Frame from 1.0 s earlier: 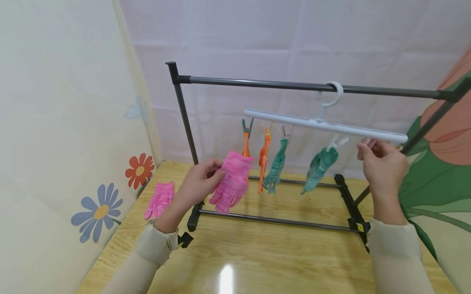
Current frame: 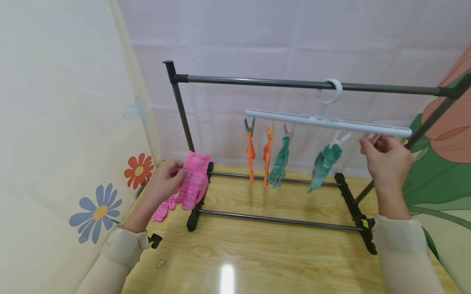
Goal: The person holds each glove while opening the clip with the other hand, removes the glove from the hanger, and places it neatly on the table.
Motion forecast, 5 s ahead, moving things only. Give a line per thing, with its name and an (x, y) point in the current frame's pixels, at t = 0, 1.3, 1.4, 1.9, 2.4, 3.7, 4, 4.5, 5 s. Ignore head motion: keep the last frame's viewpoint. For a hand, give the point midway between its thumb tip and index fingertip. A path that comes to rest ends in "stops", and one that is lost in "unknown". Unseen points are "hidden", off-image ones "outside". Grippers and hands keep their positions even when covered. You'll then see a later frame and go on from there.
pink knit glove: (194, 180) (167, 191) (169, 191) (175, 194) (177, 199) (181, 207) stops
left hand: (190, 171) (164, 178) (165, 178) (172, 182) (173, 187) (175, 193) stops
right hand: (372, 140) (367, 139) (367, 139) (366, 139) (366, 139) (365, 137) (368, 136) (371, 129) (371, 130)

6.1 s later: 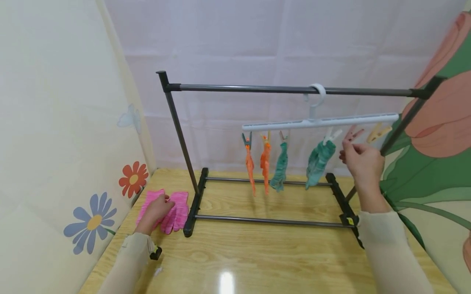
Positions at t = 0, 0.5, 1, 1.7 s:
left hand: (172, 201) (174, 200) (181, 198) (202, 198)
right hand: (351, 143) (349, 140) (344, 132) (336, 130)

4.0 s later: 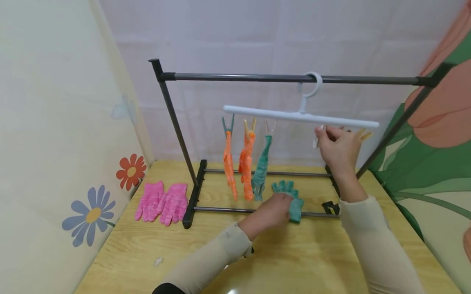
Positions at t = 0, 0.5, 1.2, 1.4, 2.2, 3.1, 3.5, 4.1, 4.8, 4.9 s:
green knit glove: (290, 201) (289, 201) (289, 201) (288, 201) (292, 204) (235, 212) (215, 213) (184, 223) (160, 237) (156, 237)
left hand: (295, 208) (290, 212) (291, 216) (291, 214) (292, 197) (239, 200) (218, 200) (185, 208) (157, 219) (153, 220)
right hand: (324, 125) (324, 126) (325, 128) (325, 130) (331, 128) (333, 125) (331, 127) (320, 136) (310, 137) (307, 136)

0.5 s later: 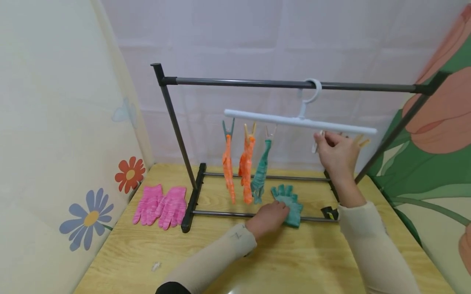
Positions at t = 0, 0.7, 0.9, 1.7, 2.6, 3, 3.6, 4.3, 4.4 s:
green knit glove: (288, 205) (287, 205) (287, 205) (291, 208) (235, 215) (215, 216) (183, 227) (159, 240) (154, 240)
light blue clip hanger: (301, 123) (301, 122) (301, 122) (305, 121) (309, 118) stops
left hand: (289, 216) (290, 219) (290, 218) (291, 201) (239, 203) (217, 203) (184, 211) (156, 222) (152, 223)
right hand: (323, 131) (324, 133) (324, 134) (330, 133) (332, 130) (330, 131) (319, 141) (309, 142) (306, 140)

